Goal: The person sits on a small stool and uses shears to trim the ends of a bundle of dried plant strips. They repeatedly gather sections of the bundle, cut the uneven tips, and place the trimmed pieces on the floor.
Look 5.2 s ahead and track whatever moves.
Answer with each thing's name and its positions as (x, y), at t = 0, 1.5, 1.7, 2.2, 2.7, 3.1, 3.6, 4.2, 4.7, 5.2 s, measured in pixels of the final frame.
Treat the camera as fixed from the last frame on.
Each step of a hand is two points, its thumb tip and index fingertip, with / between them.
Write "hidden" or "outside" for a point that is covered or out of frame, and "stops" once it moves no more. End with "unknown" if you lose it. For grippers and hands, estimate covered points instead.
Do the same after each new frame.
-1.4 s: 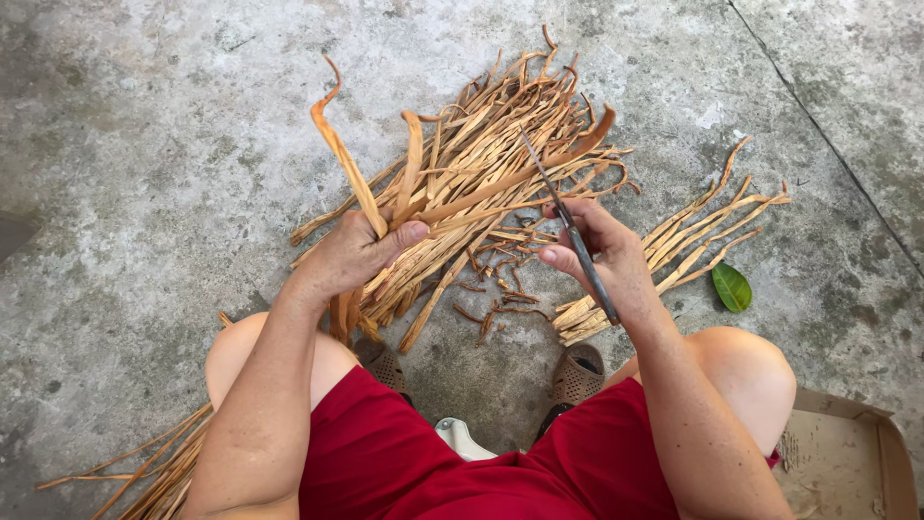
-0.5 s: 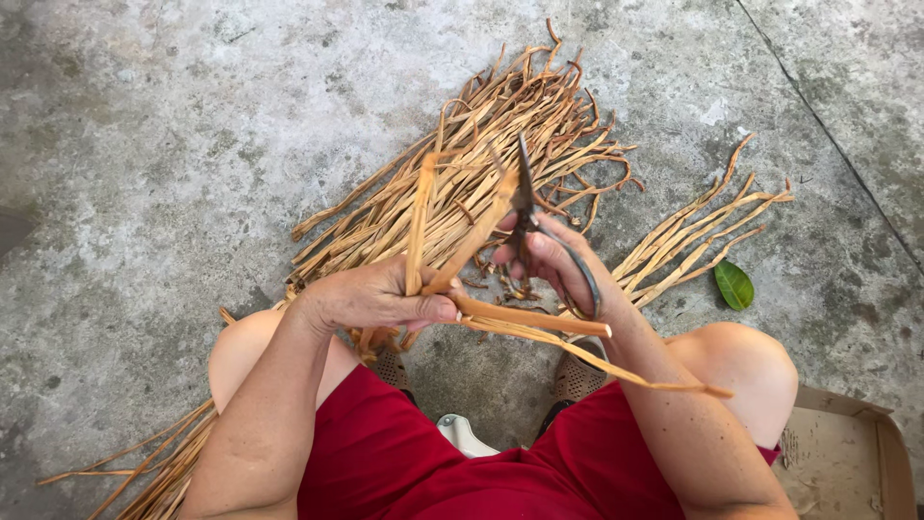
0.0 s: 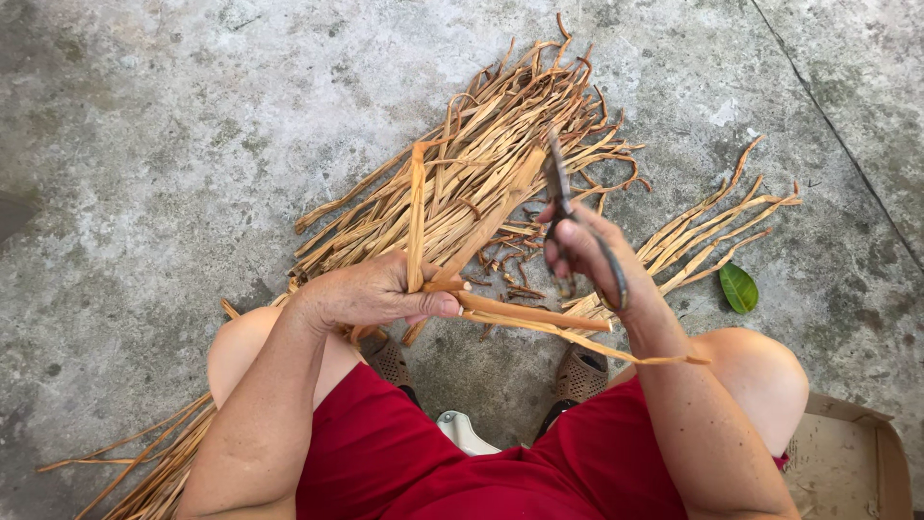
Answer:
metal shears: (566, 214) (517, 206) (550, 192) (812, 185) (892, 202) (714, 198) (721, 189) outside outside (822, 234)
small bunch of dried plant strips: (430, 283) (483, 200) (513, 203) (674, 216) (592, 219) (600, 242) (606, 251) (678, 172) (646, 276) (668, 262)
pair of dried plant strips: hidden hidden hidden hidden hidden hidden hidden (898, 310) (898, 371) (767, 242)
left hand: (457, 310)/(464, 307) (482, 144)/(504, 145) (532, 164)/(525, 120) (599, 300)/(597, 248) (582, 269)/(582, 254) (564, 272)/(564, 254) (534, 298)/(534, 272) (734, 139)/(732, 122) (623, 312)/(607, 288) (654, 242)/(660, 235)
right hand: (559, 227)/(541, 224) (477, 248)/(498, 205) (501, 226)/(523, 185) (748, 168)/(752, 157) (845, 181)/(882, 176) (664, 212)/(703, 180) (680, 186)/(730, 156) outside outside (766, 248)/(821, 214)

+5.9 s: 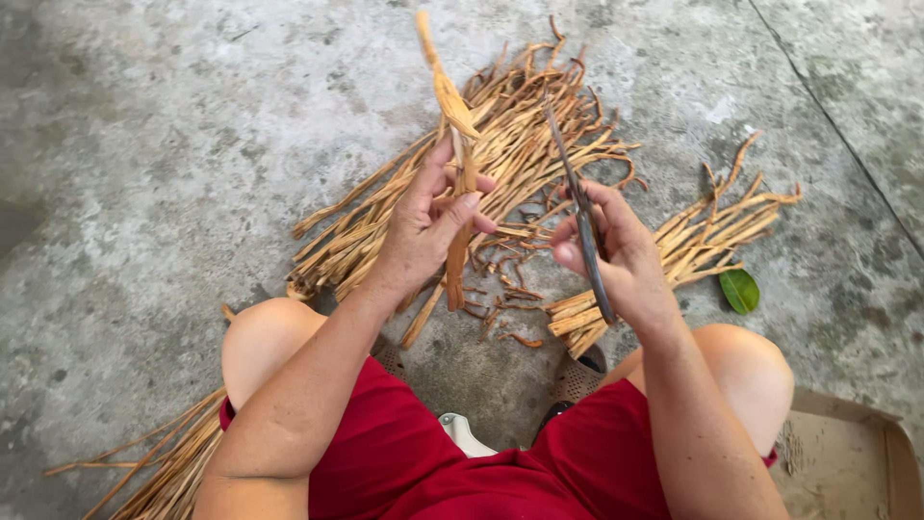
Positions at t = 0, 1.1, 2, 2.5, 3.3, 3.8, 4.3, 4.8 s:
metal shears: (582, 214) (507, 273) (547, 183) (520, 207) (493, 239) (535, 201) (534, 210) (730, 193)
pair of dried plant strips: (462, 173) (428, 244) (478, 269) (475, 244) (412, 211) (427, 222) (483, 254) (509, 231)
left hand: (473, 200)/(458, 132) (445, 257)/(463, 204) (453, 293)/(484, 285) (476, 262)/(466, 235) (434, 204)/(435, 202) (464, 230)/(467, 229) (492, 260)/(476, 243) (536, 240)/(530, 226)
right hand: (556, 249)/(567, 190) (508, 317)/(495, 266) (503, 229)/(521, 196) (489, 247)/(502, 207) (471, 266)/(481, 242) (492, 243)/(512, 204) (516, 246)/(524, 212) (674, 215)/(699, 178)

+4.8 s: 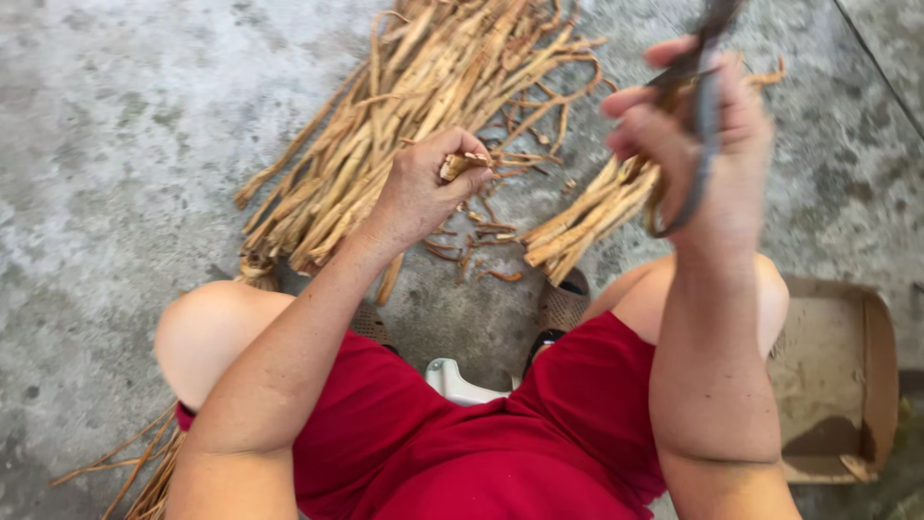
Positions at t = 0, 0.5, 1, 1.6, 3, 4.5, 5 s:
metal shears: (700, 79) outside outside (759, 60) (526, 95) (531, 36) (555, 79)
pair of dried plant strips: (462, 165) (603, 207) (592, 199) (592, 199) hidden hidden hidden
thick bunch of dried plant strips: hidden hidden hidden (384, 196) (333, 122) (460, 150) (448, 125)
left hand: (491, 171)/(482, 156) (600, 235)/(619, 225) (560, 271)/(598, 261) (389, 214)/(370, 168) (293, 72)/(315, 81) (492, 203)/(487, 179) (473, 175)/(439, 147)
right hand: (637, 117)/(663, 66) (850, 165)/(880, 133) (865, 165)/(884, 135) (700, 108)/(715, 71) (482, 148)/(486, 88) (504, 141)/(506, 69) (475, 133)/(535, 65)

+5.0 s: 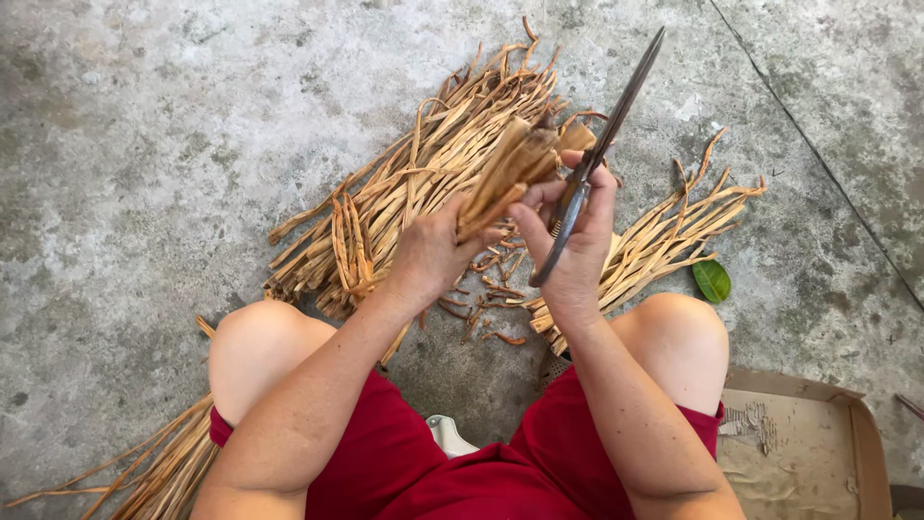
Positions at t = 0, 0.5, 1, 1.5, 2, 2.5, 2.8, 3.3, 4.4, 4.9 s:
metal shears: (585, 170) (588, 181) (655, 165) (631, 162) (669, 152) (531, 211) (531, 211) (522, 239) (532, 233) (526, 226)
thick bunch of dried plant strips: (488, 195) (492, 203) (494, 216) (476, 224) (439, 211) (382, 196) (385, 205) (392, 203) (421, 228) (422, 233)
left hand: (502, 239)/(474, 212) (506, 248)/(475, 211) (497, 249)/(490, 225) (487, 252)/(482, 236) (460, 236)/(462, 212) (412, 216)/(408, 183) (418, 229)/(419, 197) (406, 212)/(415, 189) (430, 238)/(424, 209) (433, 247)/(430, 226)
right hand: (513, 204)/(569, 157) (501, 227)/(566, 172) (571, 192)/(633, 151) (567, 186)/(616, 147) (605, 180)/(647, 141) (510, 254)/(518, 209) (509, 252)/(520, 225) (508, 277)/(508, 242) (502, 258)/(521, 237) (499, 261)/(521, 221)

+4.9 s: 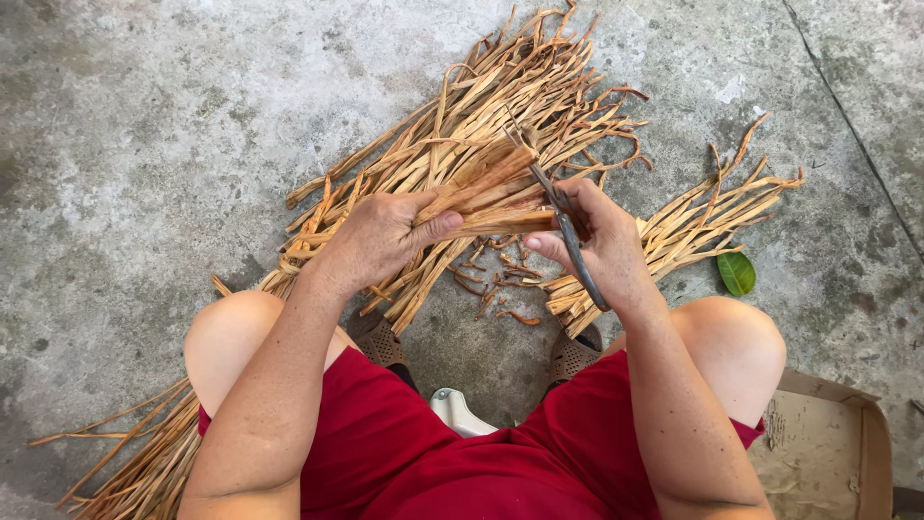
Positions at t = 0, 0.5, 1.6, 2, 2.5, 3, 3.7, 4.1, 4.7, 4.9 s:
metal shears: (557, 205) (607, 180) (575, 157) (689, 132) (653, 206) (585, 215) (536, 278) (688, 210) (566, 235) (538, 237)
thick bunch of dried plant strips: (448, 207) (450, 213) (500, 224) (533, 202) (471, 172) (386, 148) (369, 188) (364, 197) (400, 154) (451, 172)
left hand: (460, 222)/(455, 199) (466, 254)/(456, 188) (508, 256)/(499, 231) (534, 237)/(508, 188) (426, 102)/(437, 111) (285, 25)/(289, 5) (280, 33)/(310, 50) (331, 85)/(361, 78) (436, 154)/(440, 153) (485, 197)/(490, 188)
right hand: (526, 240)/(552, 200) (558, 213)/(586, 177) (509, 243)/(555, 166) (606, 158)/(649, 139) (565, 214)/(621, 171) (526, 258)/(542, 218) (508, 294)/(507, 287) (658, 198)/(669, 195) (536, 273)/(569, 213) (513, 281)/(541, 214)

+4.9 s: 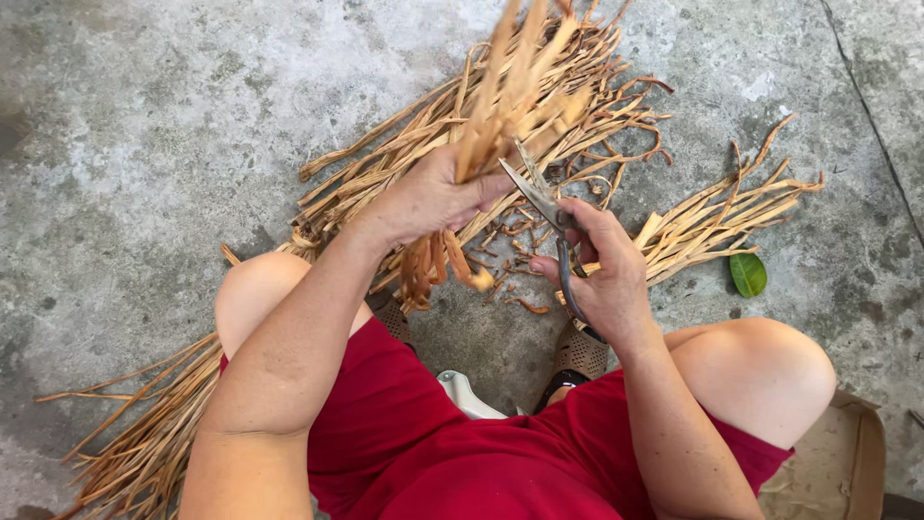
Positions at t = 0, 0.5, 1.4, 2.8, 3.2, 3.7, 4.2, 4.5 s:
metal shears: (560, 224) (545, 231) (534, 223) (582, 221) (590, 213) (587, 236) (555, 243) (549, 248)
thick bunch of dried plant strips: (476, 152) (477, 161) (485, 172) (384, 147) (412, 194) (380, 173) (363, 174) (363, 185)
left hand: (510, 180)/(514, 172) (506, 197)/(520, 179) (499, 155)/(507, 193) (368, 147)/(430, 161) (408, 217)/(453, 219) (369, 210)/(417, 161) (358, 217)/(406, 159) (367, 234)/(414, 170)
right hand: (531, 268)/(565, 201) (528, 275)/(553, 215) (513, 261)/(546, 202) (602, 262)/(551, 229) (589, 253)/(561, 218) (591, 271)/(561, 231) (560, 282)/(530, 254) (559, 291)/(522, 260)

